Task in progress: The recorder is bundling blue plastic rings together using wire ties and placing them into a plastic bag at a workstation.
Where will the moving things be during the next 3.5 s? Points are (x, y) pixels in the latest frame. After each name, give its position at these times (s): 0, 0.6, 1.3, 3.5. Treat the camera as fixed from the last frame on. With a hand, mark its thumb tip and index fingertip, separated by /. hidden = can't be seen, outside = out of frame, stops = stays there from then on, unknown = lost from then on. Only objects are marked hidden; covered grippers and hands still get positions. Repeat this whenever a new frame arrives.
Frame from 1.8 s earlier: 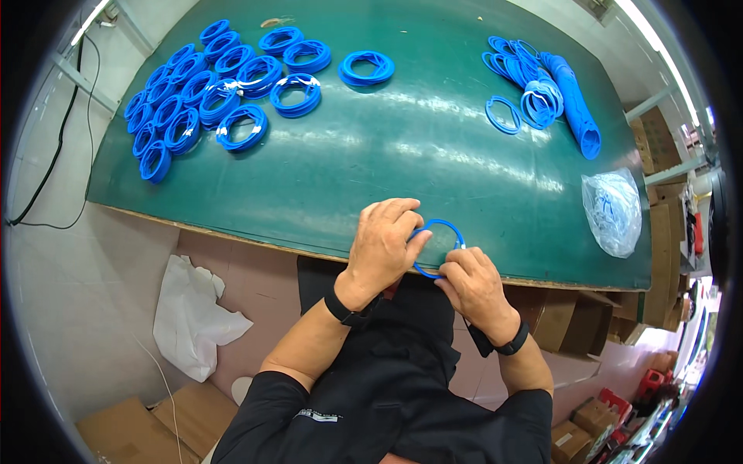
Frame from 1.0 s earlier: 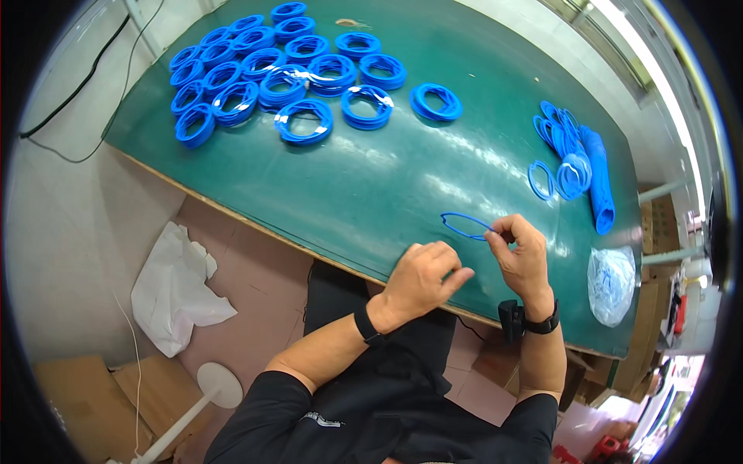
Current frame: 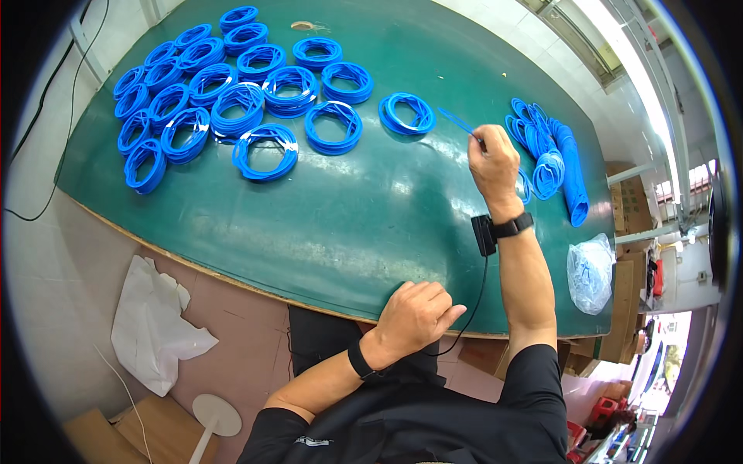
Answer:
blue plastic ring: (460, 124) (407, 111) hidden hidden
left hand: (460, 309)/(438, 313) (458, 308)/(438, 311) (450, 299)/(431, 304) (235, 454)/(189, 383)
right hand: (471, 137)/(474, 136) (415, 126)/(417, 124) (601, 342)/(632, 249) unknown

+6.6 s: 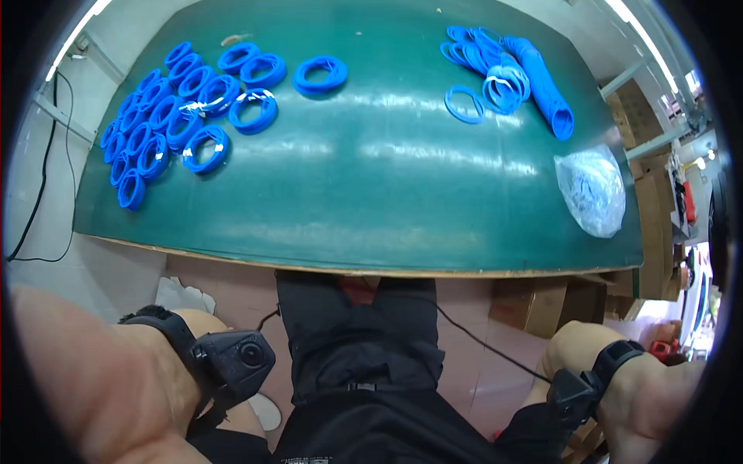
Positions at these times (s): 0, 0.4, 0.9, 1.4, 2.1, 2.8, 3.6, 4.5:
blue plastic ring: (464, 104) (464, 104) (464, 104) (464, 104) (464, 104) (458, 113) (401, 199) (387, 210)
left hand: (83, 329)/(50, 258) (80, 305)/(53, 226) (78, 298)/(48, 225) (69, 289)/(44, 226) (348, 235)/(343, 209) (356, 238)/(353, 219) (364, 226)/(357, 197) (364, 238)/(366, 221)
right hand: (677, 389)/(679, 375) (680, 379)/(684, 346) (687, 363)/(691, 331) (683, 352)/(689, 309) (456, 133)/(459, 120) (455, 130)/(459, 128) (430, 184)/(421, 179) (385, 241)/(382, 231)

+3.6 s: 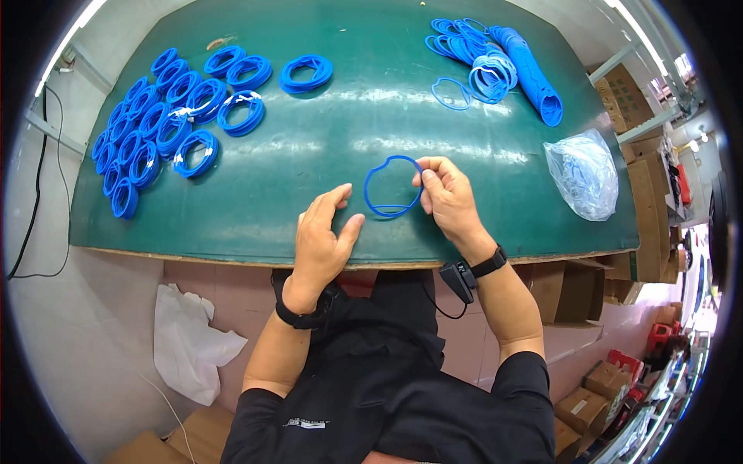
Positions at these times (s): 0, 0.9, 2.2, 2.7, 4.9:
blue plastic ring: (394, 187) (379, 201) (375, 209) (373, 216) (376, 216)
left hand: (357, 216)/(348, 187) (358, 228)/(359, 211) (364, 228)/(359, 217) (369, 235)/(363, 218) (375, 244)/(364, 209)
right hand: (422, 170)/(413, 165) (379, 230)/(376, 221) (378, 215)/(374, 194) (377, 210)/(367, 195) (375, 212)/(368, 199)

